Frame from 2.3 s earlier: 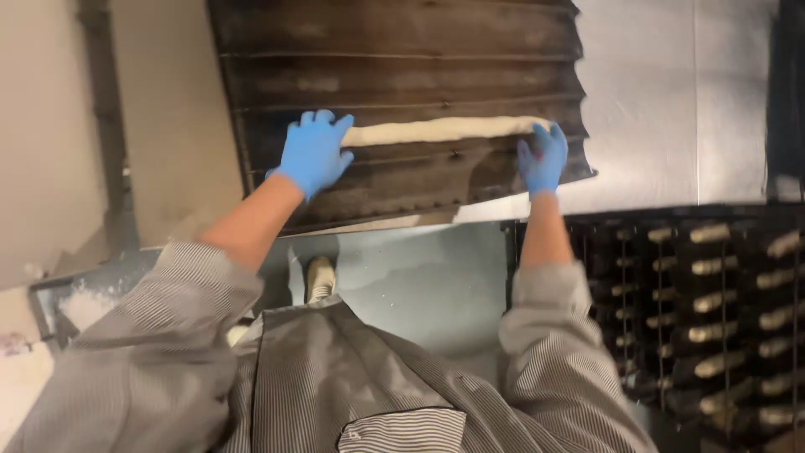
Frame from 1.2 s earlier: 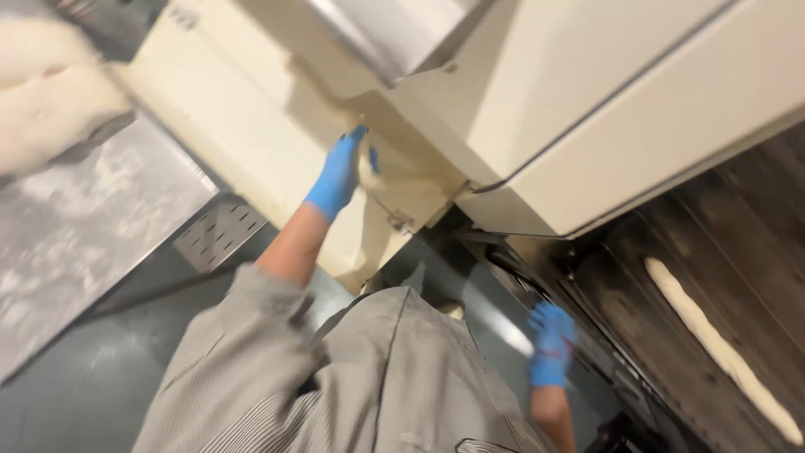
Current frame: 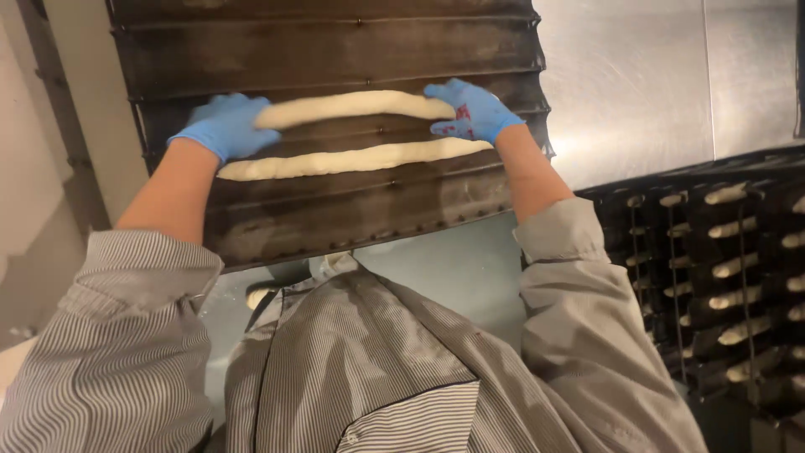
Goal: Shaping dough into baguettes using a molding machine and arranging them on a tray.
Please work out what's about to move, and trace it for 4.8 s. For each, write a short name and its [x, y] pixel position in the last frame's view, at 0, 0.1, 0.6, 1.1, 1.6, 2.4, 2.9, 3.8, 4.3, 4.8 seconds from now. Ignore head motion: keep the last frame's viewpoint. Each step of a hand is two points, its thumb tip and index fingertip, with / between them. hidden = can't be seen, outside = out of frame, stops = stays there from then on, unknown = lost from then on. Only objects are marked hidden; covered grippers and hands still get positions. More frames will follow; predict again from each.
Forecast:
baguette-shaped dough: [356, 103] [360, 109] [357, 61] stops
baguette-shaped dough: hidden hidden hidden hidden outside [243, 349] [383, 259] [369, 320] stops
baguette-shaped dough: hidden hidden hidden hidden hidden hidden hidden outside outside [329, 264]
left hand: [274, 144]/[271, 122] [263, 134]/[265, 110] [257, 204]/[248, 180] [46, 411]/[8, 440] [25, 438]/outside [172, 387]/[178, 360] [302, 280]/[291, 242] outside outside [232, 355]/[227, 333]
right hand: [431, 129]/[430, 98] [453, 134]/[451, 101] [423, 131]/[442, 128] [237, 252]/[248, 239] [10, 437]/[51, 435] [373, 282]/[370, 269] [477, 226]/[475, 218] [163, 418]/[164, 405] outside [399, 292]/[371, 255]

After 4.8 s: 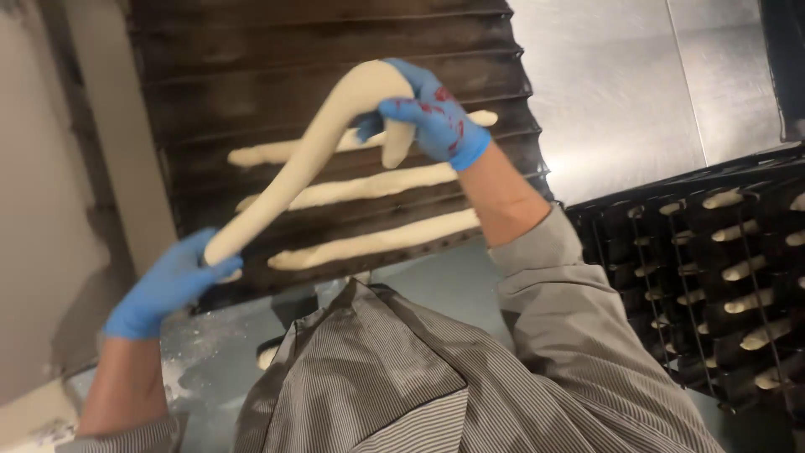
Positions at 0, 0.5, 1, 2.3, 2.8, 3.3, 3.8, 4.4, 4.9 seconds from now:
baguette-shaped dough: [321, 138] [390, 92] [460, 19] stops
left hand: [237, 260]/[233, 247] [294, 126]/[285, 101] [254, 343]/[243, 333] outside outside outside outside outside outside
right hand: [380, 109]/[353, 91] [471, 97]/[470, 69] [285, 217]/[287, 220] outside outside outside outside outside outside

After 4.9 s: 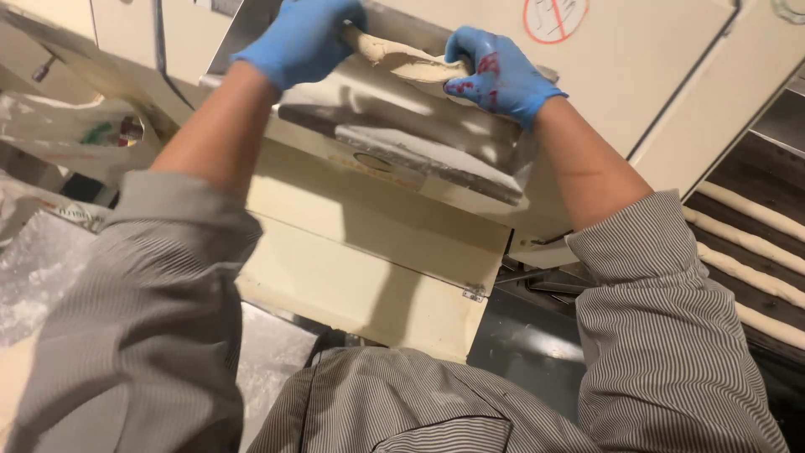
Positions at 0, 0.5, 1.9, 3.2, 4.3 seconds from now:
piece of dough: [405, 59] [314, 99] hidden hidden hidden
piece of dough: [136, 303] [136, 303] [241, 343] [349, 96] hidden
piece of dough: hidden hidden [4, 432] hidden [89, 442]
left hand: [348, 50]/[353, 33] [175, 325]/[201, 321] [220, 314]/[246, 314] unknown
right hand: [447, 92]/[454, 68] [246, 292]/[245, 280] [246, 362]/[219, 351] [421, 143]/[415, 130] [145, 404]/[148, 396]

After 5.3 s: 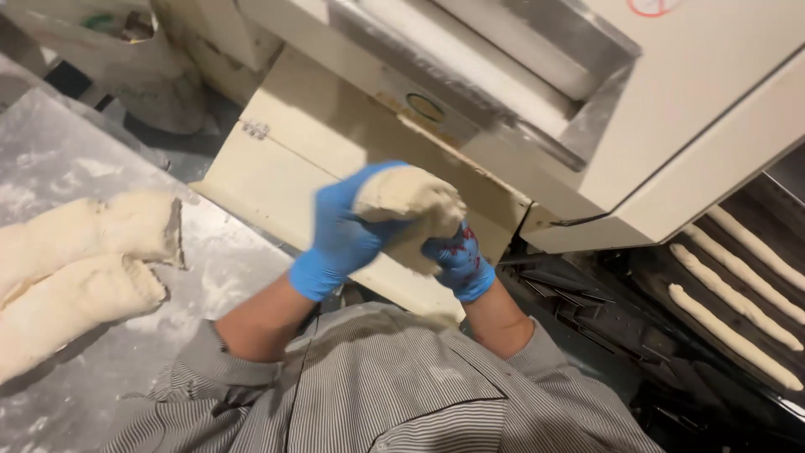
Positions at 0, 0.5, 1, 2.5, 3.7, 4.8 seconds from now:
baguette-shaped dough: hidden hidden hidden hidden [350, 202] [551, 331]
piece of dough: [413, 211] [572, 78] [576, 2] hidden hidden hidden
piece of dough: [145, 226] hidden hidden [293, 261] [569, 25] hidden
left hand: [398, 203]/[385, 170] [472, 20]/[480, 14] unknown
right hand: [427, 246]/[422, 223] [653, 104]/[616, 87] [635, 95]/[626, 90] [332, 247]/[298, 238] [589, 114]/[610, 78] [609, 374]/[572, 324]

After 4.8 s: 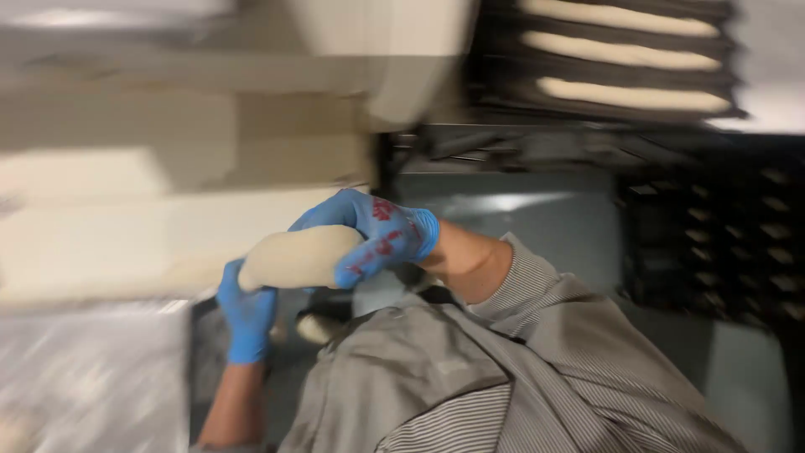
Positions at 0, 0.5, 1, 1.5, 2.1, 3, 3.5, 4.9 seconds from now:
baguette-shaped dough: [302, 258] [689, 149] outside [789, 8] [763, 27] stops
baguette-shaped dough: hidden hidden hidden hidden hidden [465, 272] [567, 159] [555, 17]
dark grooved baguette tray: [604, 53] [604, 53] [604, 53] [604, 53] [604, 53] [604, 53] [604, 53] [561, 112]
left hand: [275, 268]/[255, 253] [480, 249]/[468, 234] [713, 65]/[701, 54] outside [354, 266]/[337, 277] [505, 313]/[496, 300] [545, 161]/[533, 143] outside
right hand: [330, 281]/[291, 248] [761, 196]/[726, 153] outside outside [635, 83]/[632, 81] [561, 247]/[556, 202] [778, 154]/[771, 145] [601, 234]/[589, 260]

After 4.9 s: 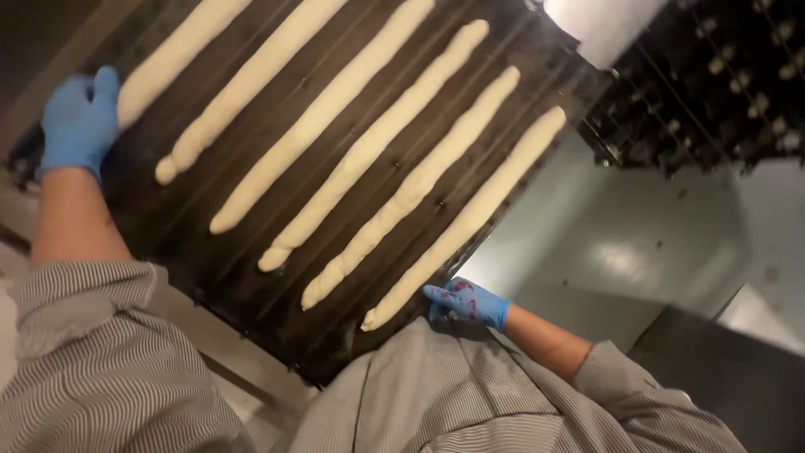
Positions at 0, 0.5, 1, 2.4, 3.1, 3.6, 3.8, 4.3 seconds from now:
dark grooved baguette tray: [321, 145] [326, 199] [458, 201] [512, 160] [483, 79] [498, 34] [516, 56] hidden
right hand: [425, 298]/[436, 320] [474, 311]/[466, 319] [621, 295]/[610, 305] [616, 212]/[607, 220] [528, 184]/[527, 189] [493, 108]/[491, 101] [518, 103]/[513, 102] [485, 155]/[481, 156]

